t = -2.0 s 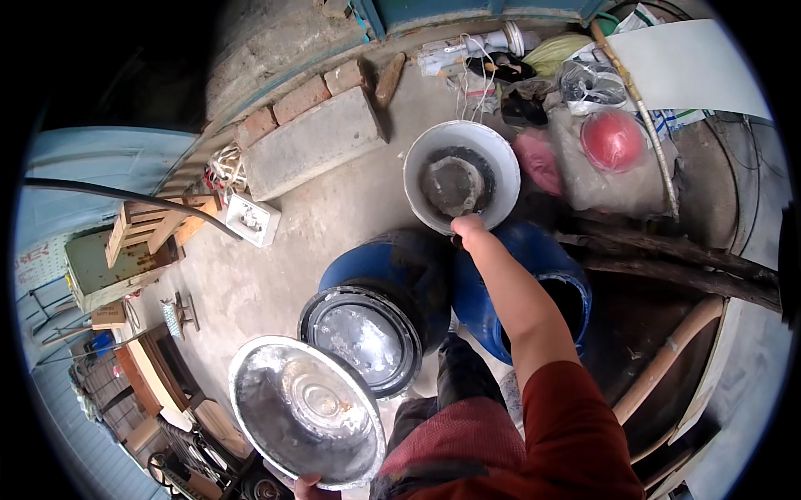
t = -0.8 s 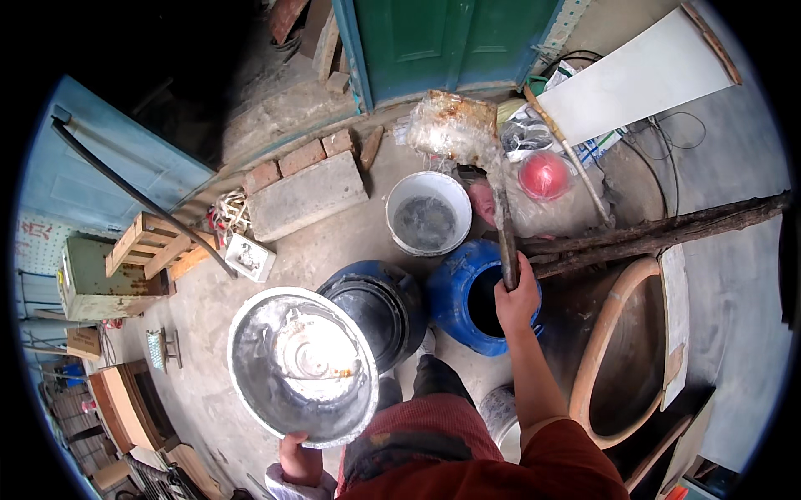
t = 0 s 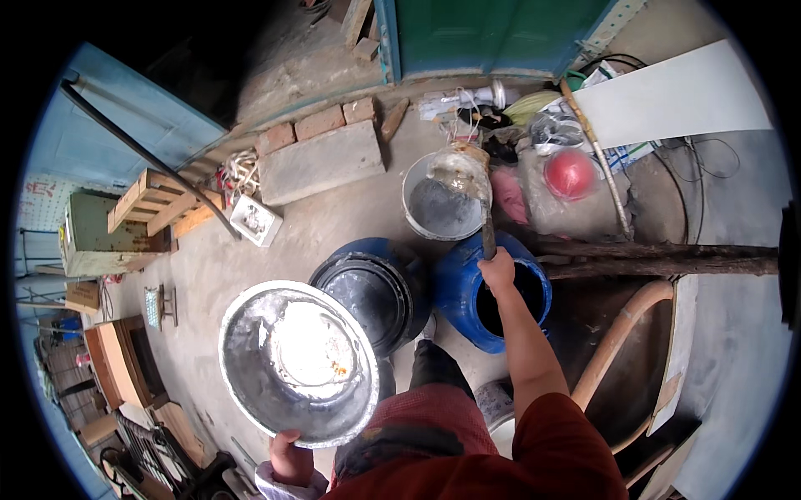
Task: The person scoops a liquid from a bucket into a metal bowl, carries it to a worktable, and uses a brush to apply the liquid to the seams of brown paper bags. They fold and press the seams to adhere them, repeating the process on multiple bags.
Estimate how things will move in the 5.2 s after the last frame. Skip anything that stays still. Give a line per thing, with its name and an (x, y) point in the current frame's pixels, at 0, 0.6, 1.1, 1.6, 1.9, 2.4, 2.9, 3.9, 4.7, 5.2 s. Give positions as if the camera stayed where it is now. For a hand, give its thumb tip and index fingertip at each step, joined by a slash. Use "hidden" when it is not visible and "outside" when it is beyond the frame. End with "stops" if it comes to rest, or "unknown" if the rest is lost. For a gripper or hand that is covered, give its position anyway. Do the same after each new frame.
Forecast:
round metal bowl: (299, 362) (306, 351) (330, 340) (344, 333) (326, 327) (338, 318) (341, 315) (364, 329) (410, 287) (466, 284)
crusty long-handled ladle: (464, 177) (464, 199) (518, 293) (514, 291) (485, 299) (481, 298) (477, 297) (517, 309) (520, 322) (553, 326)
left hand: (289, 433)/(292, 400) (298, 421)/(304, 391) (306, 414)/(311, 372) (318, 406)/(322, 363) (312, 389)/(310, 359) (336, 363)/(335, 352) (333, 361)/(330, 344) (329, 390)/(329, 351) (378, 328)/(383, 312) (443, 312)/(447, 299)
right hand: (481, 260)/(490, 256) (457, 253)/(460, 259) (495, 412)/(488, 398) (511, 308)/(509, 314) (488, 291)/(488, 294) (472, 287)/(470, 288) (476, 280)/(472, 282) (520, 375)/(513, 374) (529, 396)/(516, 391) (530, 464)/(529, 445)

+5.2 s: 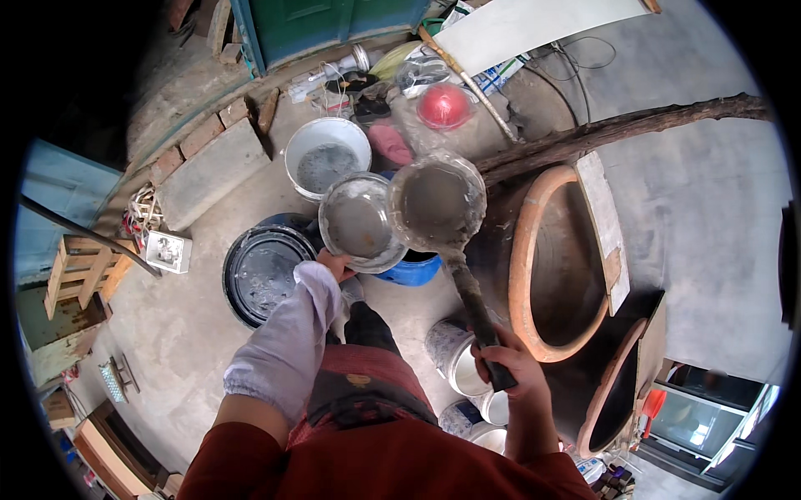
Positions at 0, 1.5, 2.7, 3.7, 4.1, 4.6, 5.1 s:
round metal bowl: (363, 222) (406, 201) (315, 243) (280, 263) (284, 255) (294, 250) (309, 246)
crusty long-handled ladle: (441, 210) (507, 146) (434, 227) (413, 235) (407, 237) (423, 223) (425, 236)
left hand: (350, 255)/(351, 243) (381, 239)/(385, 227) (300, 290)/(301, 276) (287, 302)/(271, 286) (284, 305)/(274, 283) (281, 309)/(278, 287) (287, 298)/(291, 283)
right hand: (483, 353)/(475, 336) (490, 400)/(526, 366) (492, 303)/(468, 303) (380, 214)/(378, 219) (406, 242)/(406, 248) (467, 290)/(455, 293) (460, 298)/(445, 298)

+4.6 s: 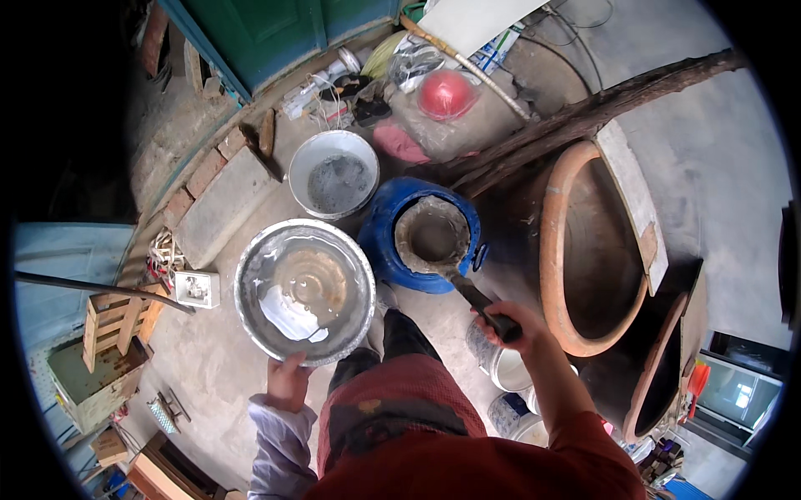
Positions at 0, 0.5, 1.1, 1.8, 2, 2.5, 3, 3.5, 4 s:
round metal bowl: (304, 292) (320, 284) (370, 259) (401, 246) (400, 245) (400, 241) (399, 233) (394, 227) (390, 223)
crusty long-handled ladle: (434, 240) (439, 255) (466, 243) (479, 189) (493, 180) (523, 162) (510, 157) (524, 141) (560, 89)
left hand: (300, 354)/(295, 332) (307, 339)/(309, 323) (353, 302)/(356, 289) (379, 292)/(383, 277) (380, 292)/(383, 274) (380, 285)/(385, 270) (379, 279)/(383, 265) (376, 274)/(380, 259) (371, 272)/(373, 255)
right hand: (490, 307)/(478, 311) (484, 317)/(469, 317) (519, 425)/(513, 383) (536, 441)/(556, 387) (545, 449)/(572, 395) (549, 456)/(586, 401) (546, 464)/(585, 408) (550, 476)/(597, 423) (557, 483)/(615, 430)

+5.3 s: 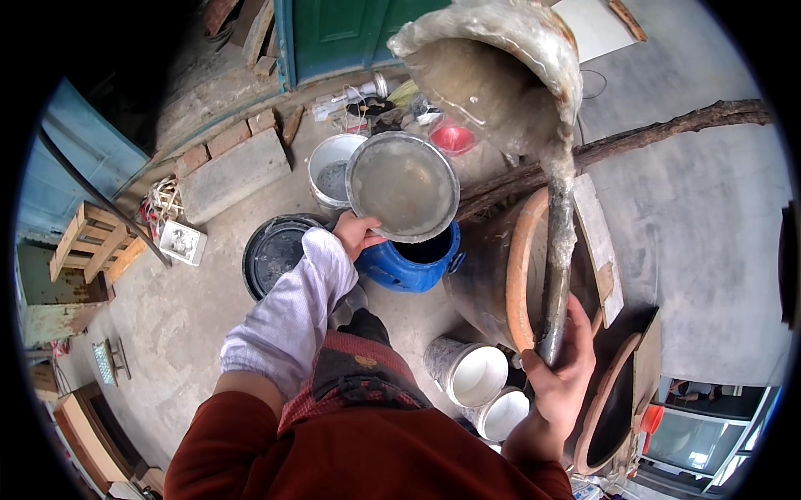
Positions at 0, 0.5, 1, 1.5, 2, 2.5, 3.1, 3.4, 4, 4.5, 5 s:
round metal bowl: (402, 187) (384, 206) (363, 223) (320, 229) (299, 235) (281, 258) (265, 286) (257, 301) (260, 301) (277, 274) (301, 251)
crusty long-handled ladle: (498, 85) (462, 158) (469, 194) (423, 225) (432, 199) (348, 161) (337, 187) (347, 186) stops
round black barrel lid: (285, 257) (285, 257) (285, 257) (285, 257) (285, 257) (285, 257) (285, 257) (285, 257) (292, 246) (427, 154) (423, 227)
left hand: (377, 221)/(380, 212) (361, 240)/(364, 230) (340, 259)/(344, 250) (301, 272)/(304, 259) (288, 284)/(287, 270) (284, 307)/(276, 291) unknown
right hand: (529, 356)/(562, 296) (537, 346)/(514, 306) (560, 324)/(517, 308) (459, 260)/(450, 267) (508, 256)/(488, 263) (361, 175)/(364, 176) (347, 198)/(350, 201) (319, 216)/(325, 207) (325, 253)/(331, 242) (439, 201)/(452, 181) (409, 275)/(408, 265)

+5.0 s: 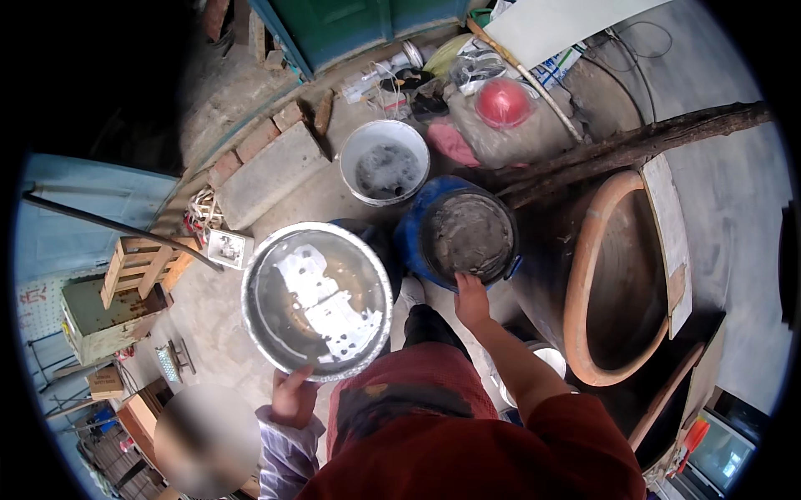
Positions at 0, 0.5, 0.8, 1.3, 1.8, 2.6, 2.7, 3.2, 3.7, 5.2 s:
round metal bowl: (317, 301) (348, 326) (373, 395) (426, 499) outside outside outside outside outside outside
left hand: (307, 368)/(308, 344) (310, 375)/(319, 356) (319, 417)/(333, 400) outside/(395, 487) outside outside outside outside outside outside
right hand: (456, 290)/(455, 277) (414, 292)/(386, 286) (444, 393)/(424, 374) outside/(466, 498) outside outside outside outside outside outside

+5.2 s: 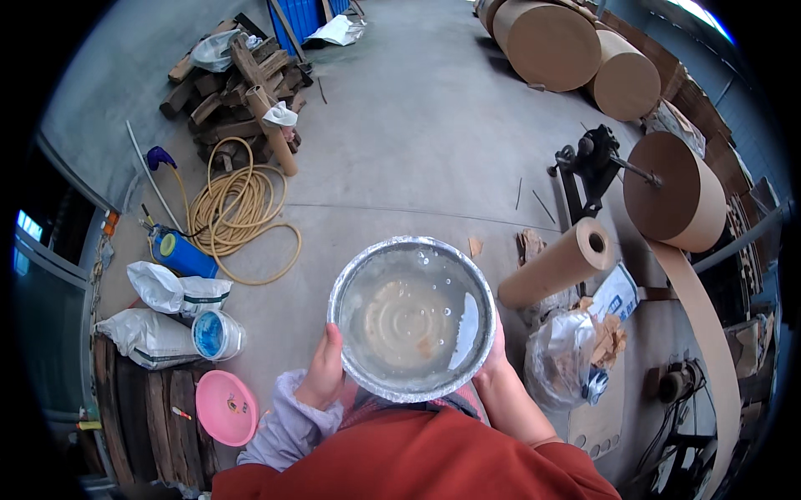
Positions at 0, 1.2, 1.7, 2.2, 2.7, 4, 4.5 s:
round metal bowl: (412, 319) (434, 55) (434, 31) (428, 14) (425, 4) outside outside
left hand: (329, 321)/(358, 309) (400, 48)/(408, 56) (408, 23)/(414, 29) (406, 9)/(411, 15) outside/(412, 4) outside outside
right hand: (486, 295)/(454, 287) (464, 55)/(450, 53) (459, 33)/(448, 33) (448, 14)/(439, 14) (442, 4)/(434, 4) outside outside

